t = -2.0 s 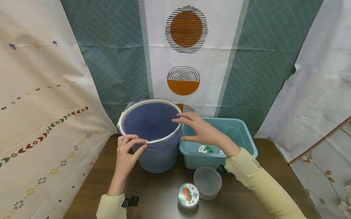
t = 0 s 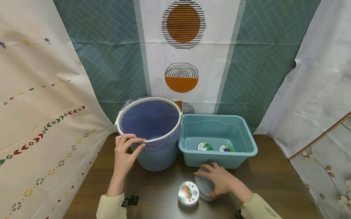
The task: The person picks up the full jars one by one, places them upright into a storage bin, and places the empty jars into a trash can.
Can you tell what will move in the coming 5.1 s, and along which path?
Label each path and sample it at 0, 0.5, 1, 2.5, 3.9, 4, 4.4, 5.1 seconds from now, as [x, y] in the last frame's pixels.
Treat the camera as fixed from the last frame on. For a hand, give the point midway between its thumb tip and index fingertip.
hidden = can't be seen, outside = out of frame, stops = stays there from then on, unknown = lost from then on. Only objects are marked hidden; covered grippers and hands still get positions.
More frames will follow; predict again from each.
clear round plastic container: [208, 185] [210, 187] [213, 188] [195, 145] [159, 122] [158, 122] [158, 125] [149, 138]
right hand: [200, 186] [203, 190] [205, 191] [186, 146] [148, 122] [148, 124] [147, 127] unknown

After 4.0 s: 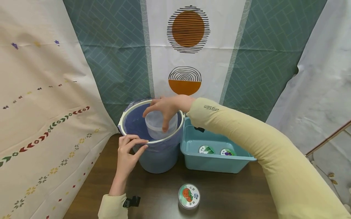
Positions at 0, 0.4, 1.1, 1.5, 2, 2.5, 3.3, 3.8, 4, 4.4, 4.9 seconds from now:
clear round plastic container: [161, 123] [161, 126] [152, 140] stops

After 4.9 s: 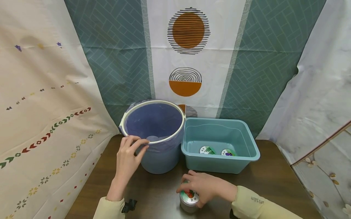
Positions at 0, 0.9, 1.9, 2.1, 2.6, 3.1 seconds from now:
clear jar with tomato-label lid: [190, 200] [192, 181] [177, 133] [171, 121] [155, 105] [149, 106]
right hand: [185, 200] [188, 186] [171, 135] [165, 122] [147, 105] [139, 104]

